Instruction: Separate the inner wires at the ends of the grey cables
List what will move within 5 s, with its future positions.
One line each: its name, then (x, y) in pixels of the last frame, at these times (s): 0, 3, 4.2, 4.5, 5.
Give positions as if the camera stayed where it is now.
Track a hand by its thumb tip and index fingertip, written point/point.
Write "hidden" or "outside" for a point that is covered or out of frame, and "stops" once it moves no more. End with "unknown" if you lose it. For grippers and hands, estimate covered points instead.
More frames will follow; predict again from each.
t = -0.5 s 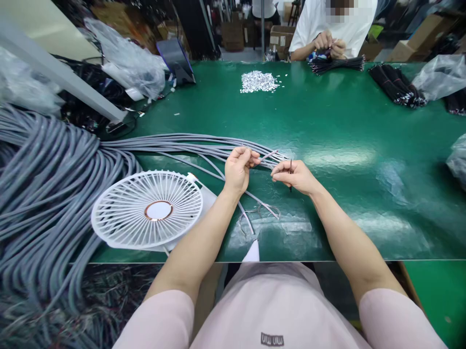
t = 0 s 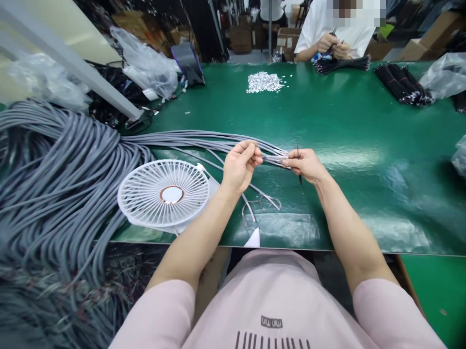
grey cable: (255, 153) (246, 202) stops
left hand: (258, 144)/(256, 146) (272, 153)/(274, 155) (272, 156)/(277, 150) stops

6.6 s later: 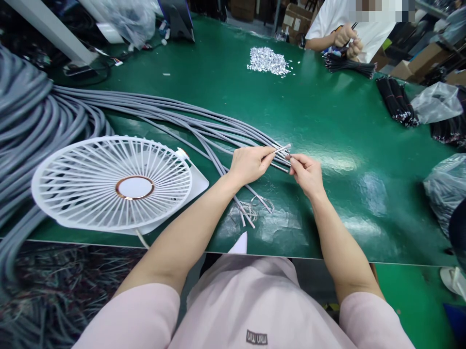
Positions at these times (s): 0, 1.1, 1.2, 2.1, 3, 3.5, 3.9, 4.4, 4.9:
thin black pick tool: (296, 161) (296, 162) (295, 162) (294, 164) (291, 166) (308, 166) (307, 170) (296, 172) (293, 170)
left hand: (274, 154)/(276, 153) (274, 154)/(273, 153) (275, 155)/(274, 155) (270, 150)/(268, 161) (274, 156)/(269, 163) (273, 156)/(272, 166) (276, 157)/(274, 163) (277, 161)/(272, 164) (272, 154)/(268, 158)
right hand: (291, 159)/(284, 159) (289, 159)/(284, 163) (289, 159)/(285, 162) (287, 160)/(282, 164) (283, 164)/(276, 167) (302, 163)/(297, 167) (300, 167)/(296, 172) (288, 170)/(284, 176) (286, 164)/(282, 169)

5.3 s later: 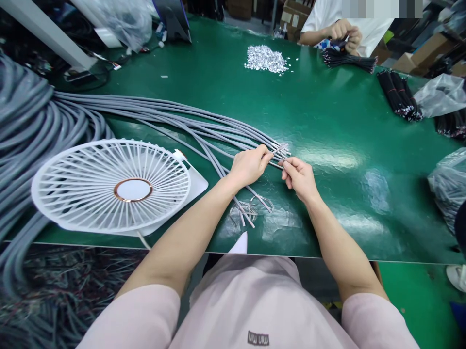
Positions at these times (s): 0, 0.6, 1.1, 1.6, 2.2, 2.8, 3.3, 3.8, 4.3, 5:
thin black pick tool: (291, 167) (290, 166) (292, 168) (289, 167) (300, 167) (298, 169) (297, 169) (289, 175) (288, 170) (285, 168)
right hand: (283, 161)/(279, 166) (283, 160)/(279, 165) (284, 163)/(279, 168) (282, 162)/(278, 167) (293, 165)/(285, 165) (292, 167)/(287, 170) (290, 168)/(286, 170) (281, 171)/(276, 174) (281, 167)/(279, 173) (277, 162)/(276, 168)

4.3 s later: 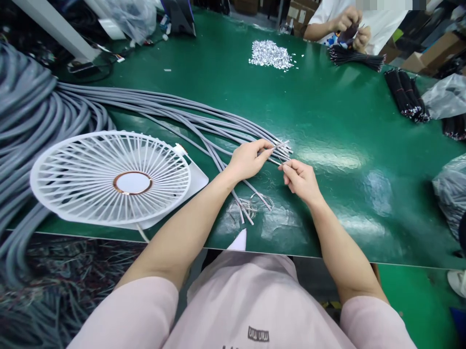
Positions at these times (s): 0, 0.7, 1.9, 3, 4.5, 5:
thin black pick tool: (289, 169) (286, 166) (283, 164) stops
left hand: (271, 150)/(272, 151) (273, 152)/(273, 154) (267, 146)/(264, 157) (268, 145)/(265, 155) (267, 146)/(265, 155) (270, 151)/(268, 158)
right hand: (282, 165)/(280, 172) (279, 160)/(277, 166) (276, 159)/(273, 166) (275, 159)/(272, 166) (275, 157)/(272, 163) (273, 161)/(269, 167)

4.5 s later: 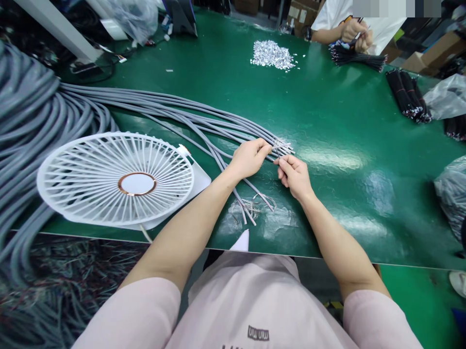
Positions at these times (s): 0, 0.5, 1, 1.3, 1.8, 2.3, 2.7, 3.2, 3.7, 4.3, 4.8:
grey cable: (271, 148) (271, 155) (274, 154) (275, 155) (276, 157) (276, 158) (274, 155) (274, 150) (275, 152) (274, 152) (275, 156)
thin black pick tool: (285, 164) (283, 164) (306, 165) (306, 165) (302, 166) (295, 165) (303, 166) (291, 169) (290, 164) stops
left hand: (270, 146)/(268, 156) (272, 151)/(270, 159) (273, 154)/(273, 161) (275, 157)/(278, 150) (275, 158)/(279, 147) (275, 159)/(279, 145) (275, 155)/(275, 156) (274, 152)/(276, 151) (274, 153)/(277, 152) (275, 154)/(277, 152) (274, 157)/(277, 158)
right hand: (278, 158)/(275, 164) (276, 161)/(272, 168) (297, 162)/(290, 159) (299, 164)/(295, 165) (294, 165)/(291, 166) (287, 163)/(284, 165) (295, 166)/(293, 170) (284, 166)/(281, 169) (284, 162)/(280, 162) (283, 161)/(280, 162) (279, 160)/(280, 167)

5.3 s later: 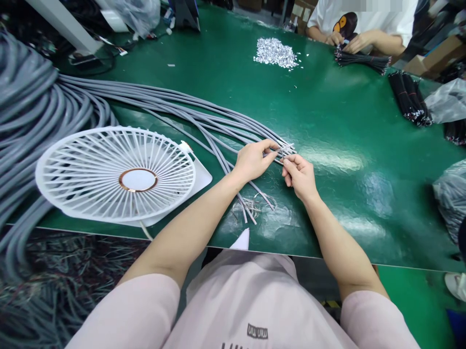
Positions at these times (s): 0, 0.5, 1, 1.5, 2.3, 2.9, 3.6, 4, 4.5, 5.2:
thin black pick tool: (291, 163) (294, 165) (296, 164) (291, 162) (287, 163) (314, 161) (300, 166) (297, 165) (294, 159) (293, 160)
left hand: (275, 153)/(278, 149) (276, 154)/(279, 152) (273, 147)/(275, 147) (274, 148)/(274, 148) (274, 151)/(275, 152) (274, 154)/(279, 155) (274, 158)/(283, 146) (274, 158)/(283, 141) (274, 157)/(279, 134) (277, 159)/(275, 147)
right hand: (283, 158)/(281, 162) (287, 164)/(283, 168) (290, 161)/(286, 164) (283, 159)/(281, 162) (278, 162)/(276, 166) (306, 158)/(301, 156) (293, 163)/(287, 162) (290, 163)/(284, 162) (285, 159)/(283, 157) (285, 158)/(282, 161)

